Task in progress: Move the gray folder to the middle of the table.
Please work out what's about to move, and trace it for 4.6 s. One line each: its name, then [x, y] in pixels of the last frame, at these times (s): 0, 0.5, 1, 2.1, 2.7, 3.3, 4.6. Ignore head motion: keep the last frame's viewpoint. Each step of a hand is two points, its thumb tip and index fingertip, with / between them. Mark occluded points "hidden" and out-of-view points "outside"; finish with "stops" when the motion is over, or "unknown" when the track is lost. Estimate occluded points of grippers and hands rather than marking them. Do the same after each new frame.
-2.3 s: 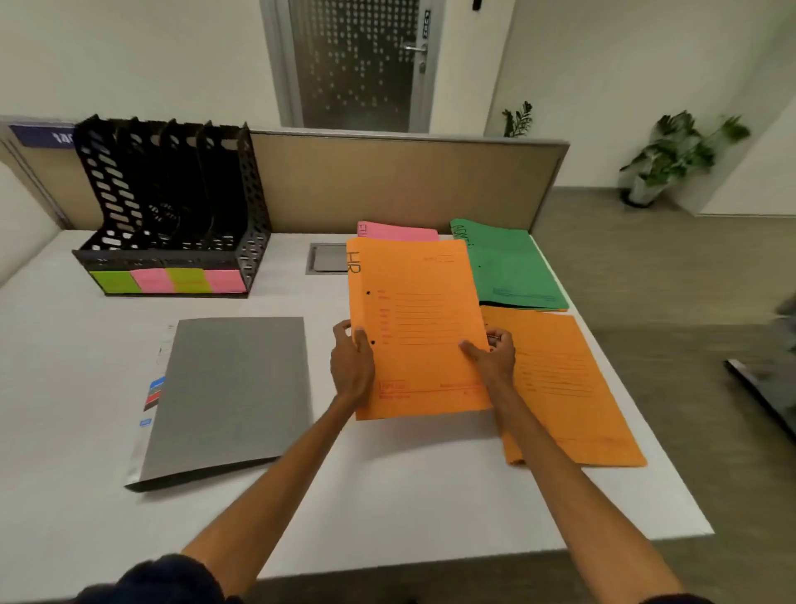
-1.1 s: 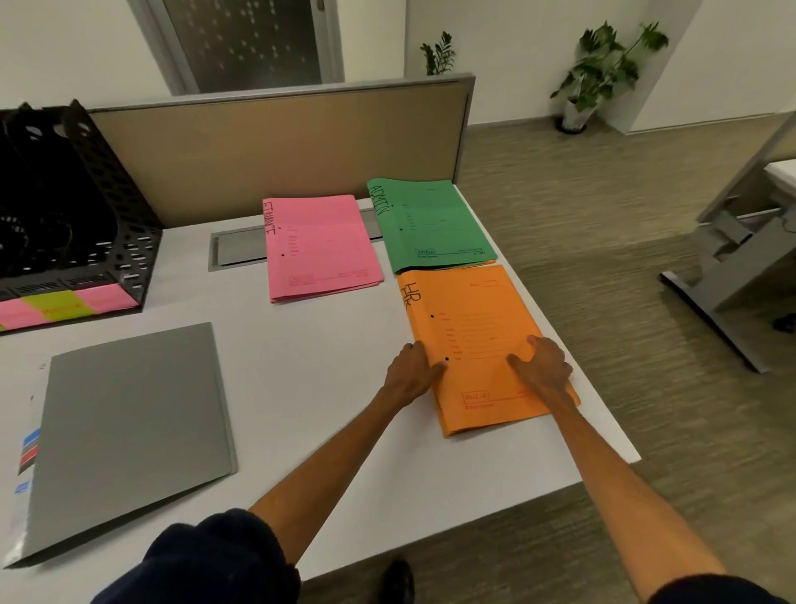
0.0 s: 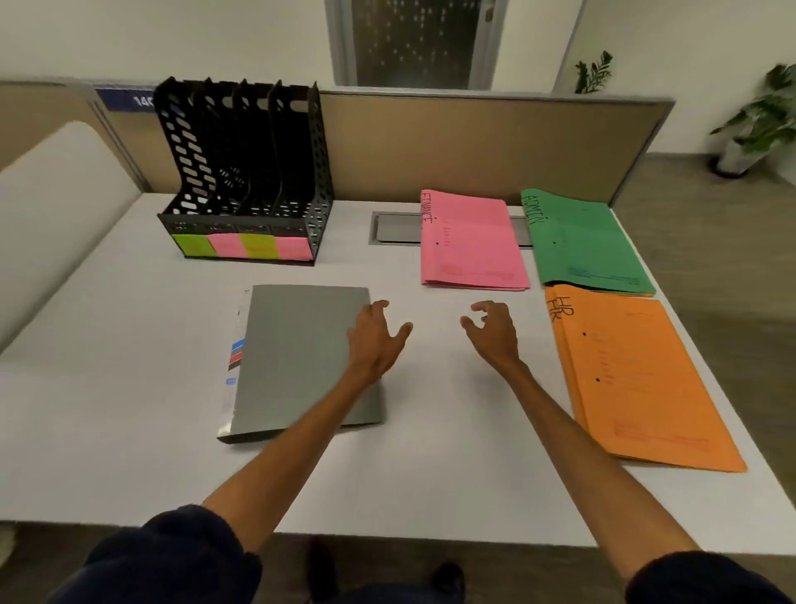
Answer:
gray SPORTS folder: [302, 359] [310, 357] [308, 357] [284, 283] [397, 300] [476, 356] [485, 359]
left hand: [408, 323]/[385, 305] [266, 336]/[228, 324] [249, 334]/[246, 341] [209, 256]/[226, 263] [328, 282]/[334, 282] [417, 358]/[417, 353] [470, 337]/[455, 314]
right hand: [463, 321]/[473, 311] [356, 336]/[378, 326] [338, 334]/[362, 335] [315, 303]/[330, 314] [426, 320]/[440, 326] [522, 365]/[543, 364] [543, 356]/[563, 342]

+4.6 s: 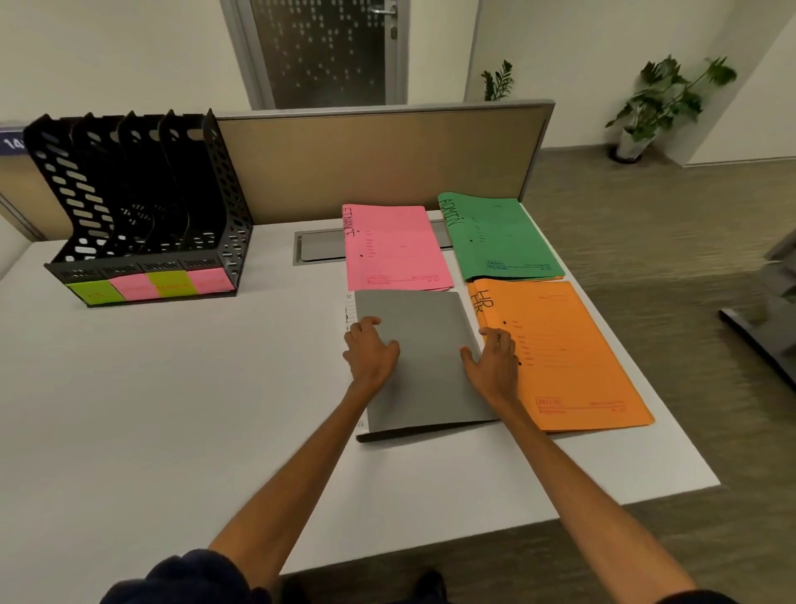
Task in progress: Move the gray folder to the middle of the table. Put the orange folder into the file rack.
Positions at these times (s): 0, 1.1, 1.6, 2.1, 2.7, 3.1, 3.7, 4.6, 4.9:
orange HR folder: [562, 351] [543, 356] [531, 311] [416, 250] [203, 265] [38, 298] outside [12, 167] [37, 172]
left hand: [394, 344]/[378, 323] [529, 387]/[507, 364] [521, 344]/[491, 327] [403, 311]/[375, 299] [177, 341]/[162, 338] [23, 396]/[9, 393] outside/[5, 341] outside/[24, 262] [15, 252]/[25, 250]
right hand: [466, 350]/[483, 333] [602, 387]/[637, 379] [595, 344]/[607, 353] [444, 256]/[472, 233] [41, 201]/[58, 122] outside outside outside outside

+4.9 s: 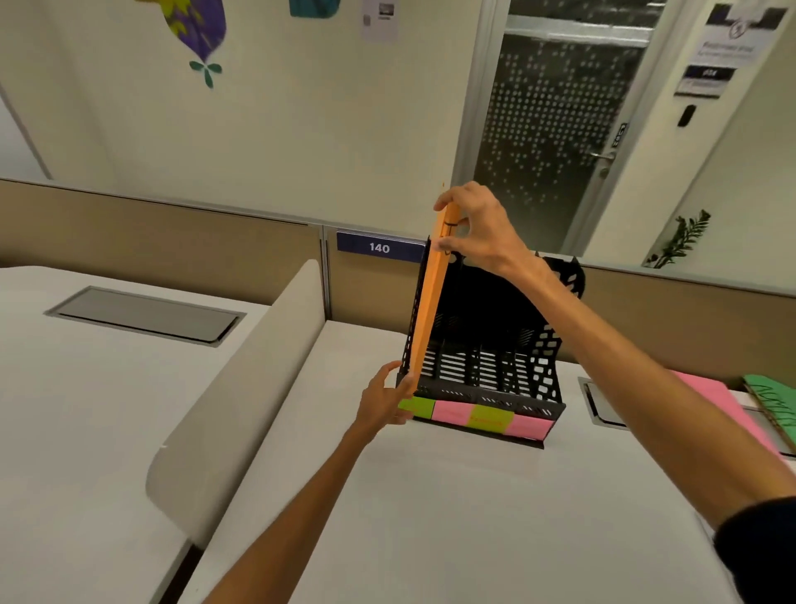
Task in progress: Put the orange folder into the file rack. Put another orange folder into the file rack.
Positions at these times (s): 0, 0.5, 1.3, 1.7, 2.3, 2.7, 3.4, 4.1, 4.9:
orange HR folder: [430, 293] [433, 281] [434, 299] [425, 304] [419, 298] [418, 307] [422, 298] stops
left hand: [414, 374]/[399, 363] [408, 372]/[399, 371] [418, 364]/[392, 351] [423, 362]/[397, 348] [412, 360]/[396, 348] [416, 364]/[400, 351] [412, 369]/[398, 360] [442, 433]/[429, 425] outside
right hand: [434, 245]/[438, 209] [425, 239]/[431, 207] [419, 307]/[423, 251] [411, 309]/[412, 269] [414, 274]/[415, 255] [410, 291]/[419, 289] [421, 294]/[441, 255] [533, 415]/[531, 399] outside

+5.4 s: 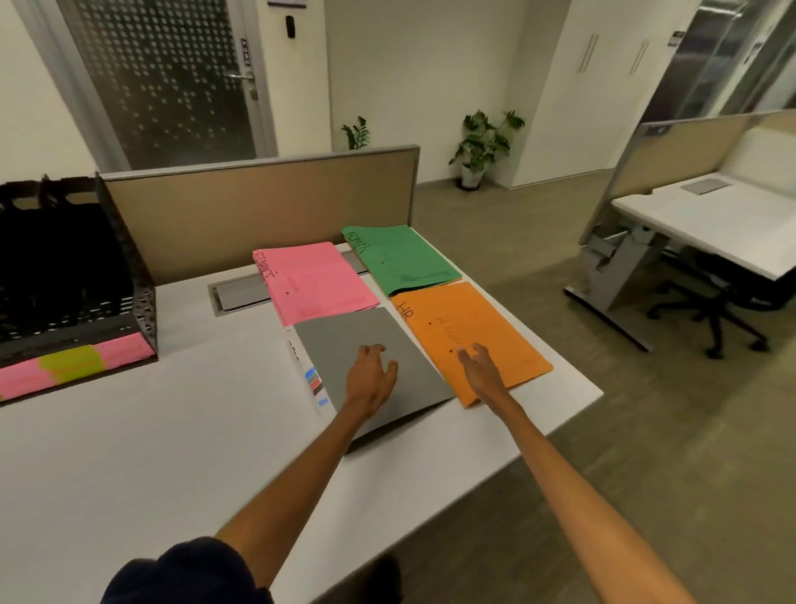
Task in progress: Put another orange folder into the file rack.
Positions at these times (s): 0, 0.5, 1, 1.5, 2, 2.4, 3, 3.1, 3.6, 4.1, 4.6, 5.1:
orange HR folder: [470, 336] [465, 351] [462, 362] [462, 368] [441, 338] [405, 323] [276, 318] [255, 322] [113, 356] [68, 326] [77, 320] outside
left hand: [395, 360]/[384, 348] [436, 330]/[414, 320] [444, 317]/[421, 324] [454, 320]/[435, 327] [444, 300]/[429, 294] [417, 283]/[396, 275] [266, 288]/[232, 271] [236, 297]/[195, 284] [100, 374]/[30, 366] [49, 397]/[82, 409] [74, 384]/[87, 403] outside/[17, 393]
right hand: [460, 349]/[472, 343] [492, 327]/[504, 326] [505, 336]/[517, 329] [508, 336]/[526, 334] [476, 293]/[487, 288] [396, 227]/[397, 206] [202, 248]/[194, 187] [161, 261]/[154, 199] outside outside outside outside

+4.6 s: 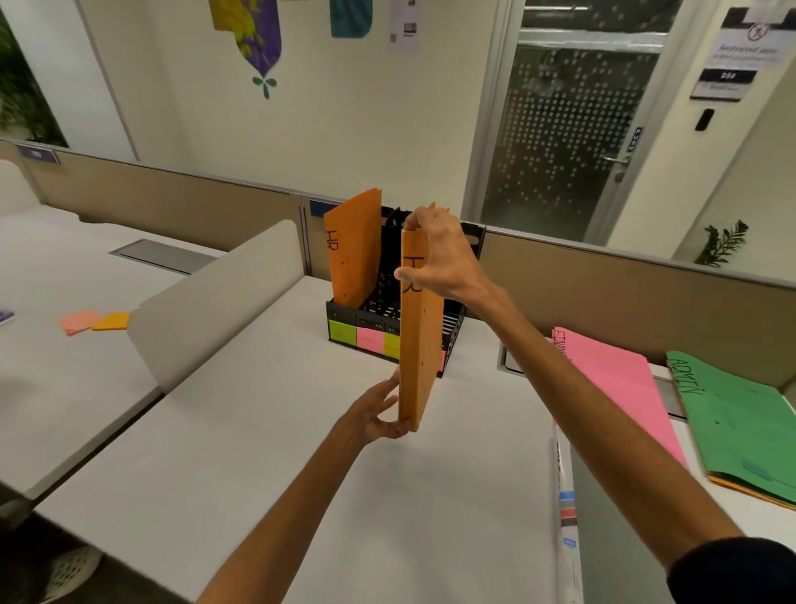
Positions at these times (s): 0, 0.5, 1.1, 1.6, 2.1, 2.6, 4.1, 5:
orange HR folder: [420, 324] [381, 283] [352, 249] [356, 244] [365, 240] [368, 240] [375, 233] [369, 238]
left hand: [408, 378]/[401, 392] [360, 349]/[376, 359] [313, 310]/[335, 315] [322, 302]/[331, 305] [334, 304]/[338, 297] [342, 304]/[339, 301] [350, 299]/[334, 310] [350, 298]/[331, 286]
right hand: [395, 270]/[406, 230] [345, 209]/[364, 175] [306, 177]/[325, 148] [319, 177]/[337, 153] [330, 175]/[347, 151] [333, 187]/[350, 151] [339, 190]/[360, 155] [333, 203]/[352, 169]

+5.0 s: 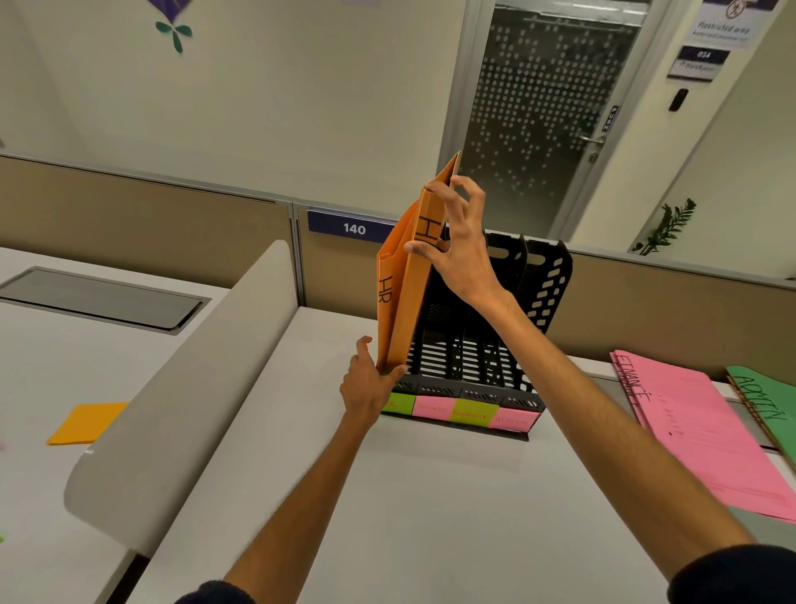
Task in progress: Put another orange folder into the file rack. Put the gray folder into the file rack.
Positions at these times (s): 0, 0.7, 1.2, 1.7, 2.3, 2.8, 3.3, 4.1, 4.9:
orange HR folder: [417, 271] [404, 288] [410, 294] stops
gray SPORTS folder: [771, 529] [771, 529] [771, 529] [771, 529] [771, 529] outside outside outside [714, 427]
left hand: [409, 363]/[370, 342] [409, 360]/[379, 340] [411, 392]/[375, 366] [540, 487]/[514, 455] outside/[693, 558] outside/[714, 599] outside outside outside/[753, 469]
right hand: [404, 241]/[429, 188] [390, 297]/[399, 249] [452, 320]/[471, 281] [630, 458]/[636, 439] outside outside outside outside outside

